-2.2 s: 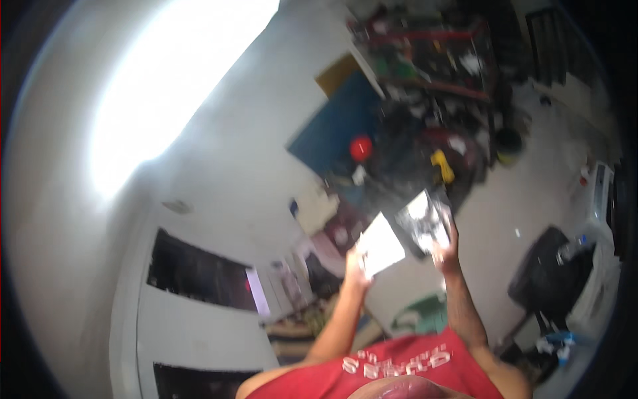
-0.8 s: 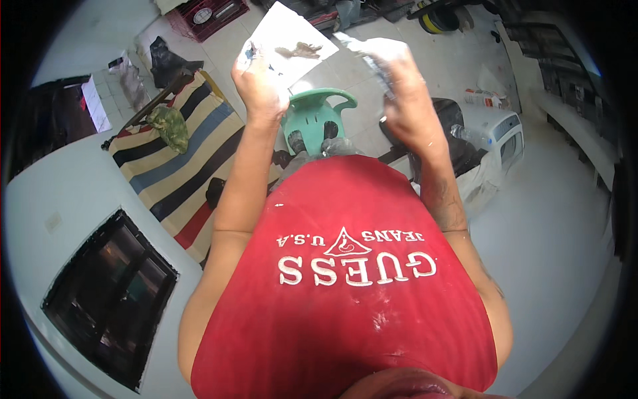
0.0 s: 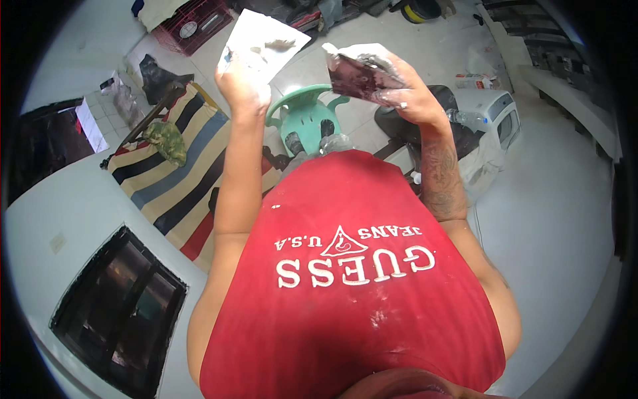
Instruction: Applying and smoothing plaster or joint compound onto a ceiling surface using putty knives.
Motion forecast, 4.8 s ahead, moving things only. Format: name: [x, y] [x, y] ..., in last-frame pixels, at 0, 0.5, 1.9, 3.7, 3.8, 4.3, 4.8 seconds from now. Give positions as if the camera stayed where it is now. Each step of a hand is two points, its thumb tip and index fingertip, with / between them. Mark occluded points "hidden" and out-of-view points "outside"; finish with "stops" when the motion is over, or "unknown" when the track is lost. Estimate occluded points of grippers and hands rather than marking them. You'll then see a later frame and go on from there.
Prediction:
white plaster-covered putty knife: [266, 45] [230, 94] [222, 80] [230, 91] [232, 87] [242, 77] [230, 87]
left hand: [238, 50]/[244, 46] [212, 92]/[220, 79] [202, 85]/[205, 73] [208, 91]/[210, 88] [210, 89]/[213, 86] [220, 82]/[224, 76] [210, 91]/[214, 83]
right hand: [373, 101]/[352, 59] outside unknown

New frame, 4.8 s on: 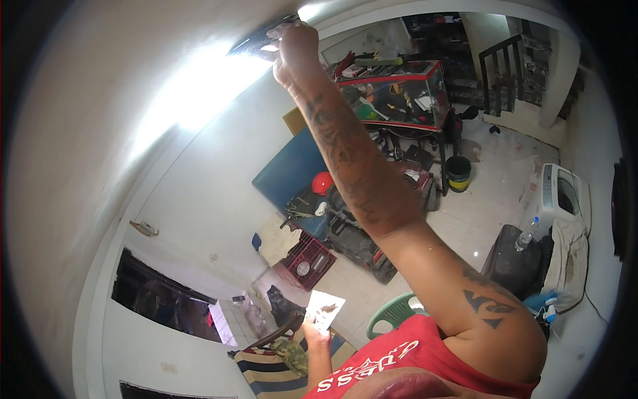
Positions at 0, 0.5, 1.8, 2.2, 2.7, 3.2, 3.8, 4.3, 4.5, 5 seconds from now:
white plaster-covered putty knife: [324, 309] [319, 310] [330, 267] [325, 273] [320, 278] [320, 308] [322, 287] [313, 304] [303, 311] [310, 315]
shiny dark metal putty knife: [264, 38] [213, 84] [367, 265] [360, 271] [360, 293] [324, 102] [242, 58] [204, 74] [201, 77] [224, 87]
left hand: [312, 312]/[314, 307] [306, 311]/[310, 304] [316, 274]/[320, 262] [313, 277]/[315, 271] [307, 284]/[309, 280] [308, 308]/[310, 303] [312, 288]/[314, 282] [301, 306]/[302, 302] [294, 315]/[294, 308] [299, 319]/[299, 314]
right hand: [285, 25]/[278, 23] [204, 110]/[228, 67] [375, 271]/[355, 258] [378, 273]/[356, 262] [379, 294]/[358, 291] [353, 123]/[342, 107] [246, 42]/[244, 37] [198, 62]/[202, 58] [198, 79]/[212, 55] [227, 92]/[242, 66]

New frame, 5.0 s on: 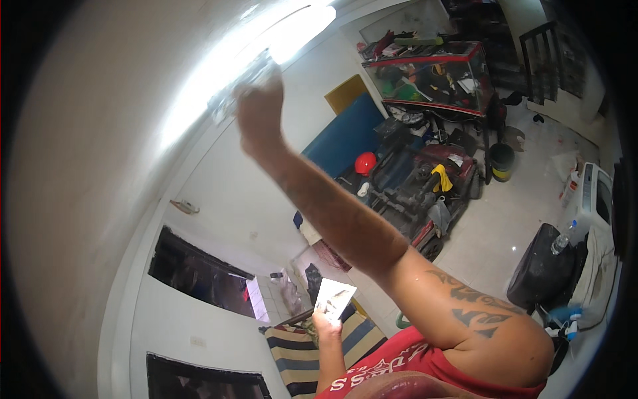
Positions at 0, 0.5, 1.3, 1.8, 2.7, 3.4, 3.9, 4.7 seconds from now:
white plaster-covered putty knife: [335, 298] [339, 297] [335, 301] [340, 299] [342, 294] [346, 292] [350, 286] [342, 295]
shiny dark metal putty knife: [242, 85] [235, 63] [233, 62] [266, 74] [245, 48] [269, 48] [250, 39] [264, 76]
left hand: [323, 302]/[324, 296] [325, 302]/[328, 294] [325, 305]/[326, 298] [328, 302]/[329, 298] [332, 298]/[331, 293] [332, 295]/[333, 291] [339, 289]/[339, 287] [331, 299]/[331, 294]
right hand: [245, 90]/[258, 63] [243, 49]/[247, 41] [228, 74]/[242, 34] [270, 68]/[271, 57] [252, 34]/[247, 25] [267, 44]/[270, 36] [274, 19]/[266, 15] [265, 89]/[294, 47]

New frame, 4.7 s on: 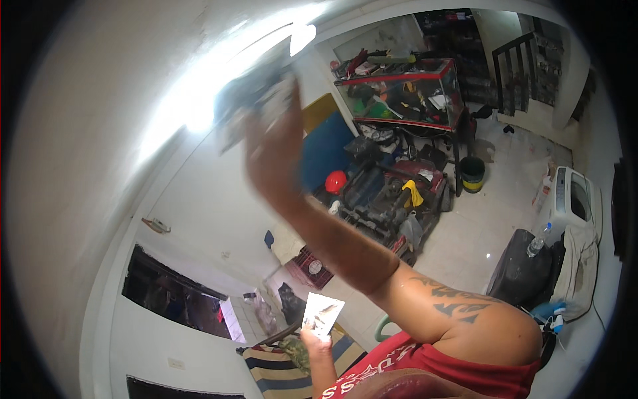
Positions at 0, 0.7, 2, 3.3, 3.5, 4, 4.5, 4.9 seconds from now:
white plaster-covered putty knife: [322, 313] [340, 299] [381, 280] [374, 274] [368, 277] [391, 302] [393, 321] [394, 335]
shiny dark metal putty knife: [253, 92] [293, 27] [446, 248] [424, 270] [401, 275] [394, 285] [401, 312] [403, 330]
left hand: [311, 317]/[311, 313] [329, 304]/[329, 302] [372, 280]/[373, 272] [360, 281]/[364, 273] [359, 281]/[362, 276] [377, 291]/[384, 288] [389, 306]/[392, 310] [393, 320]/[398, 323]
right hand: [253, 105]/[286, 63] [310, 10]/[294, 16] [452, 259]/[459, 239] [438, 279]/[418, 265] [422, 282]/[399, 270] [415, 284]/[401, 278] [407, 317]/[396, 311] [407, 332]/[398, 328]

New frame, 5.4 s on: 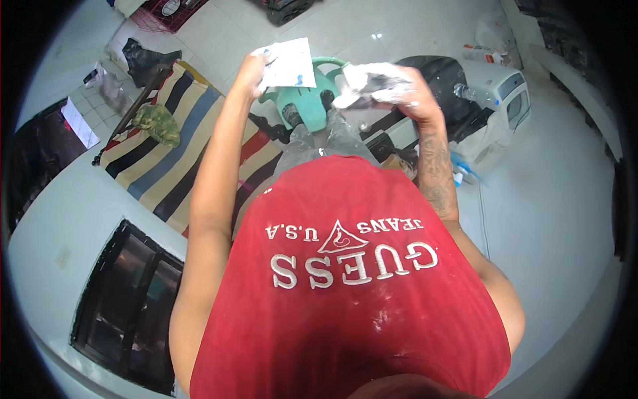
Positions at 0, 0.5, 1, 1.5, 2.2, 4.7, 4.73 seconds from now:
white plaster-covered putty knife: [287, 64] [285, 61] [288, 35] [298, 32] [271, 42] [222, 127] [222, 126]
shiny dark metal putty knife: [368, 86] [346, 60] [355, 52] [402, 37] [314, 61] hidden hidden
left hand: [278, 55]/[286, 54] [280, 59]/[295, 39] [278, 38]/[287, 27] [278, 30]/[288, 21] [265, 49]/[273, 36] [208, 142]/[209, 122] [209, 140]/[210, 121]
right hand: [382, 97]/[369, 72] [345, 73]/[329, 45] [373, 69]/[343, 34] [414, 69]/[386, 26] [348, 81]/[304, 57] unknown

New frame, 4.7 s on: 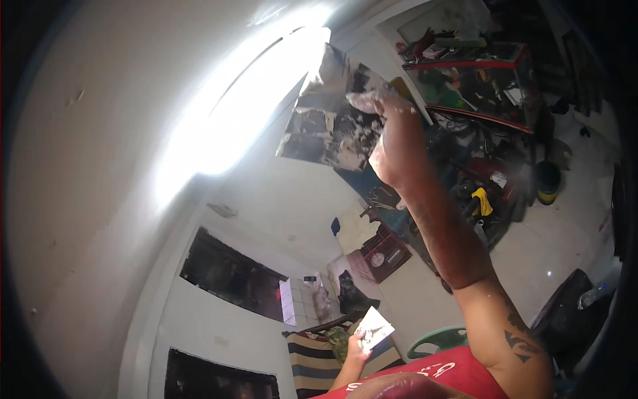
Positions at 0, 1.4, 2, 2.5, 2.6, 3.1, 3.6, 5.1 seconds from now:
white plaster-covered putty knife: [374, 328] [378, 322] [376, 323] [376, 320] [375, 322] [379, 323] [378, 323] [367, 288]
shiny dark metal putty knife: [331, 112] [251, 60] [272, 72] [231, 101] [251, 129] [328, 37] [312, 33] [394, 272]
left hand: [363, 332]/[369, 323] [367, 323]/[376, 315] [364, 326]/[374, 316] [362, 323]/[369, 317] [359, 325]/[368, 319] [367, 326]/[378, 317] [366, 325]/[375, 318] [348, 292]/[353, 279]
right hand: [354, 131]/[349, 104] [265, 36]/[262, 35] [275, 59]/[277, 47] [233, 122]/[246, 91] [249, 153]/[260, 119] [352, 24]/[346, 19] [326, 18]/[325, 13] [405, 293]/[395, 276]

